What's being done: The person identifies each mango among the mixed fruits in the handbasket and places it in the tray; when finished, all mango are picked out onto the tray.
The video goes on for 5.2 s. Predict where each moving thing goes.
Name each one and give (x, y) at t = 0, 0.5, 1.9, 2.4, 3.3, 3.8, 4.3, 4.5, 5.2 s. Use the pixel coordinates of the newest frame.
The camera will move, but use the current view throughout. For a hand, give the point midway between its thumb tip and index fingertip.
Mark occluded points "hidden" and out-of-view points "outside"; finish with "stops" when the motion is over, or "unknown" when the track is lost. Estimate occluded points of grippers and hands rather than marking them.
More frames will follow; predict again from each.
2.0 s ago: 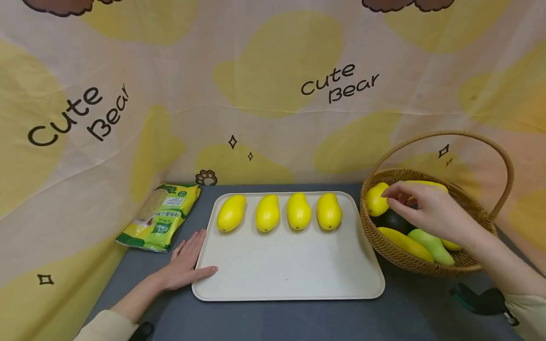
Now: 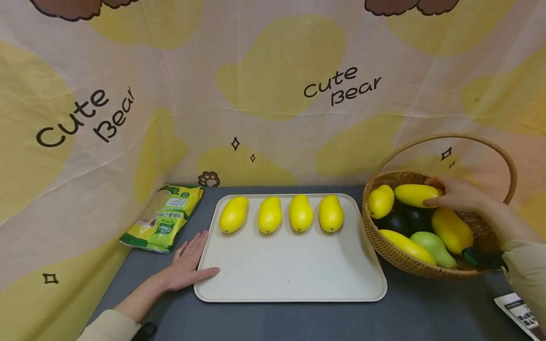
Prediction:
yellow mango: (418, 195) (422, 192) (261, 253) (233, 257) (224, 272) stops
right hand: (422, 192) (424, 187) (259, 254) (227, 262) (214, 286) (215, 285) (216, 282) (217, 282) (225, 274)

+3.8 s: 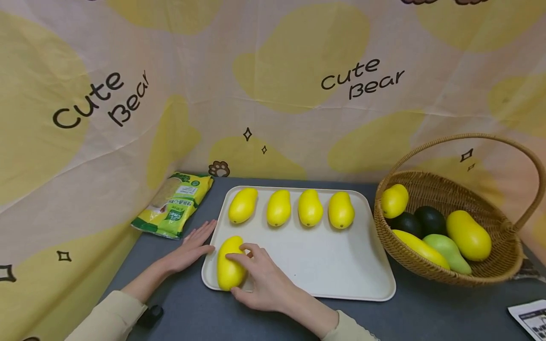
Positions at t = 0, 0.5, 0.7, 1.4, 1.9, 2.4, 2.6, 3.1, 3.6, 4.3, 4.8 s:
yellow mango: (394, 201) (394, 201) (394, 201) (394, 201) (394, 201) (394, 201) (394, 201) (393, 202) (396, 201) (403, 201) (412, 203)
right hand: (224, 276) (225, 273) (225, 273) (234, 266) (269, 241) (364, 212) (387, 202) (385, 202) (387, 204) (394, 202) (411, 199)

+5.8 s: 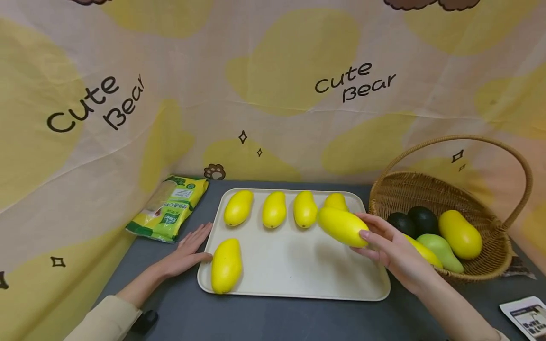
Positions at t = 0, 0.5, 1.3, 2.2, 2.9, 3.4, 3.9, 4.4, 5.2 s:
yellow mango: (343, 226) (299, 247) (275, 259) (268, 265) stops
right hand: (353, 223) (305, 244) (272, 263) (264, 273) (265, 272) (285, 265) (366, 227) (402, 240) (398, 240)

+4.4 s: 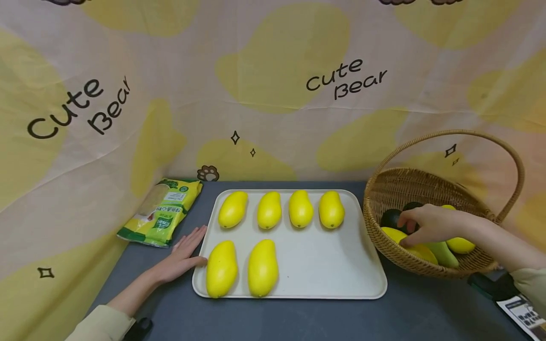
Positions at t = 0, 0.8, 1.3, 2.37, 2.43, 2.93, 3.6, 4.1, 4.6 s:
yellow mango: (409, 245) (407, 242) (404, 210) (320, 242) (319, 244) (316, 251) (311, 258) (306, 266) (305, 267)
right hand: (397, 238) (392, 237) (398, 201) (321, 234) (321, 236) (313, 245) (306, 256) (306, 272) (306, 274)

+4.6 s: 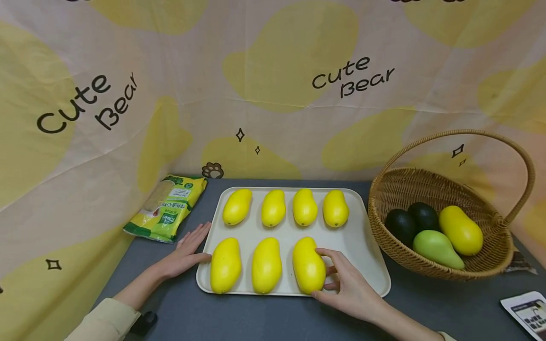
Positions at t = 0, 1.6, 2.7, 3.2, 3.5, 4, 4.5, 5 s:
yellow mango: (461, 230) (461, 230) (461, 230) (455, 221) (452, 216) (447, 209) (410, 211) (372, 238)
right hand: (309, 273) (333, 264) unknown

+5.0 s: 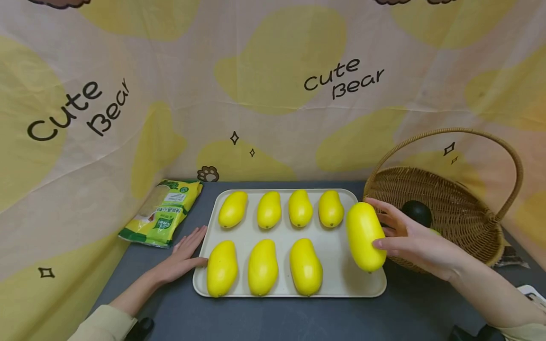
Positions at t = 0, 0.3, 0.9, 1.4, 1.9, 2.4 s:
yellow mango: (366, 237) (352, 250) (344, 265) (343, 267) (344, 268) hidden
right hand: (367, 220) (351, 234) (341, 250) stops

